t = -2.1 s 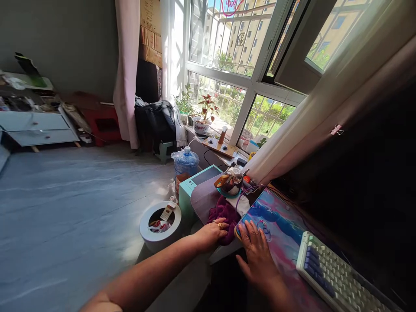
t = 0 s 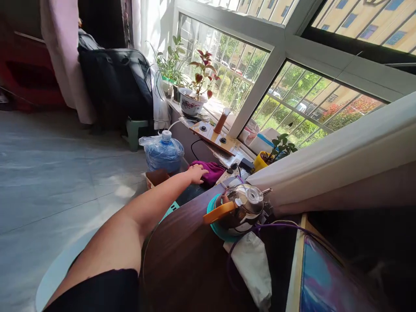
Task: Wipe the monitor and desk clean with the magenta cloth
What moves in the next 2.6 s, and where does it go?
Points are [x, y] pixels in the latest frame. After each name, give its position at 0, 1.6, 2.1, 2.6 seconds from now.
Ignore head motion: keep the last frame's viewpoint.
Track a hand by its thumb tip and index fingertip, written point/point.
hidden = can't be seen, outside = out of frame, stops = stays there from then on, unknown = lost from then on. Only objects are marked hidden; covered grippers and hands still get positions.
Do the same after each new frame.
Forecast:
magenta cloth: [209, 172] hidden outside hidden

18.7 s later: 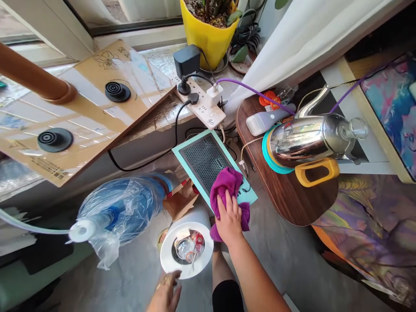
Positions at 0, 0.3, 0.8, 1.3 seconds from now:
magenta cloth: [228, 196] [261, 223] [252, 205] [223, 171]
right hand: [220, 215]/[216, 195] [257, 224]/[261, 206] [244, 222]/[239, 204] [209, 174]/[209, 159]

